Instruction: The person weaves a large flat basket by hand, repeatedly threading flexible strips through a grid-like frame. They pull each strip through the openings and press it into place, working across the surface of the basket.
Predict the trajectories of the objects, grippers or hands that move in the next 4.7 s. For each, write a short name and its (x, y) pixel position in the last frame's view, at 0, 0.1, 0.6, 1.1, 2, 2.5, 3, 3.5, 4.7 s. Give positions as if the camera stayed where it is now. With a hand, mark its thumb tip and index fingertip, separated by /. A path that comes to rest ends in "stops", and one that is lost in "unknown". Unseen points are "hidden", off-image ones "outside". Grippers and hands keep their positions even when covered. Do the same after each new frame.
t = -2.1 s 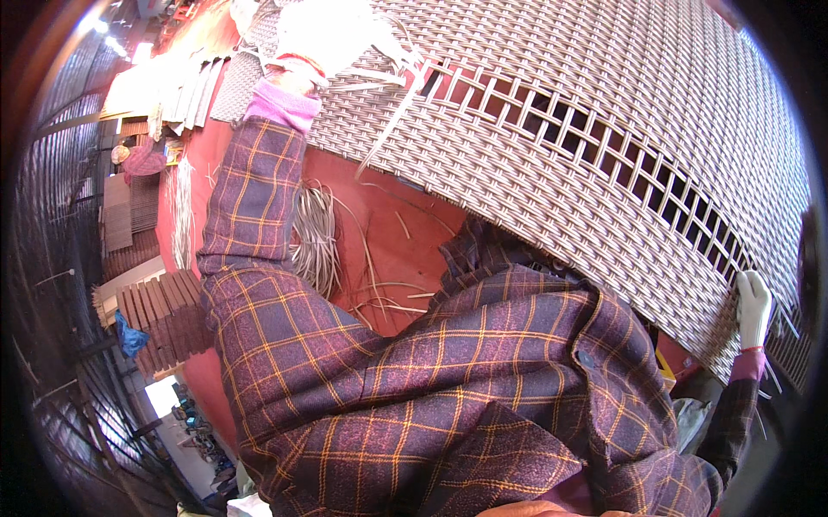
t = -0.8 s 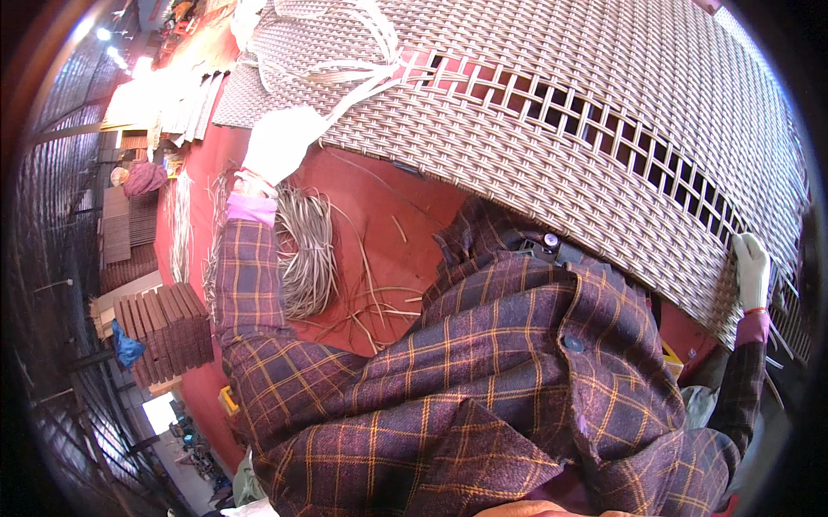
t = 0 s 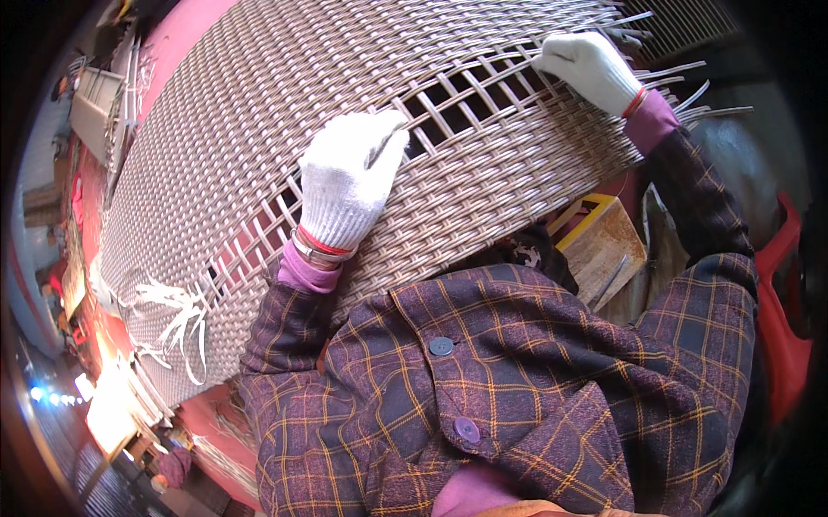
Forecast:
flat beige weaving strip: (468, 80) (482, 67) (535, 43) (499, 78) (571, 44) (527, 62) (538, 66) (555, 43) (571, 45)
left hand: (391, 138)/(394, 119) (399, 119)/(401, 103) (511, 59)/(502, 62) (495, 82)/(472, 85) (555, 61)/(555, 55) (536, 65)/(501, 70) (538, 64)/(530, 58) (520, 61)/(521, 49) (574, 45)/(561, 40)
right hand: (540, 62)/(548, 60) (559, 51)/(567, 51) (576, 42)/(566, 35) (524, 82)/(505, 82) (588, 39)/(583, 50) (551, 61)/(530, 54) (538, 68)/(554, 70) (583, 42)/(591, 39) (574, 48)/(587, 53)

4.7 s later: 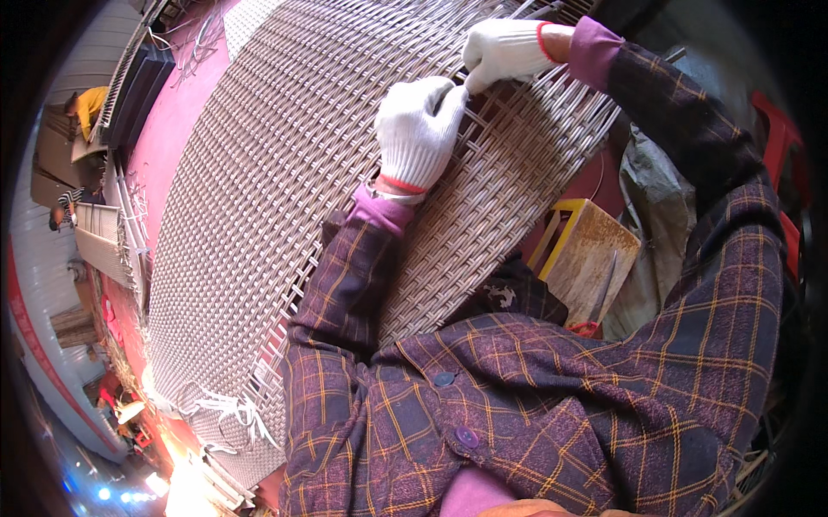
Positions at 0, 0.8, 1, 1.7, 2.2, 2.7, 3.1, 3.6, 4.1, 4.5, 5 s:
flat beige weaving strip: (464, 88) (493, 43) (523, 5) (469, 49) (474, 49) (451, 53) stops
left hand: (461, 92)/(450, 92) (484, 56)/(490, 63) (527, 24)/(515, 23) (458, 52)/(451, 73) (463, 60)/(456, 80) (440, 66)/(444, 86) stops
right hand: (471, 86)/(488, 81) (502, 51)/(499, 46) (495, 63)/(493, 54) (496, 53)/(489, 60) (507, 48)/(494, 45) (575, 28)/(563, 20) (559, 31)/(549, 24) (522, 73)/(513, 64) (520, 77)/(498, 73) (515, 71)/(510, 70) (516, 72)/(510, 65)

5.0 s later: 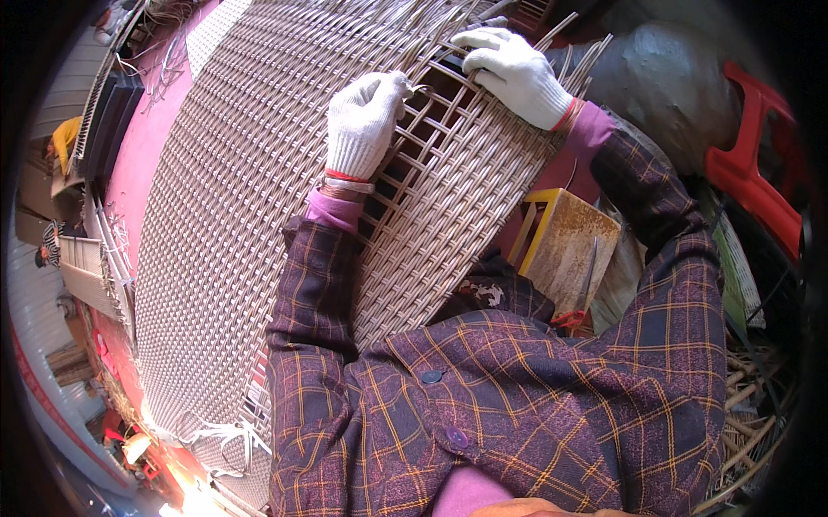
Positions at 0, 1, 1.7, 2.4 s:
flat beige weaving strip: (410, 62) (408, 59) (416, 62) (444, 59)
left hand: (399, 78)/(408, 94) (397, 77)/(407, 93) (397, 79)/(408, 95) (432, 70)/(417, 86)
right hand: (477, 70)/(470, 63) (524, 9)/outside (456, 12)/outside (471, 52)/(457, 51)

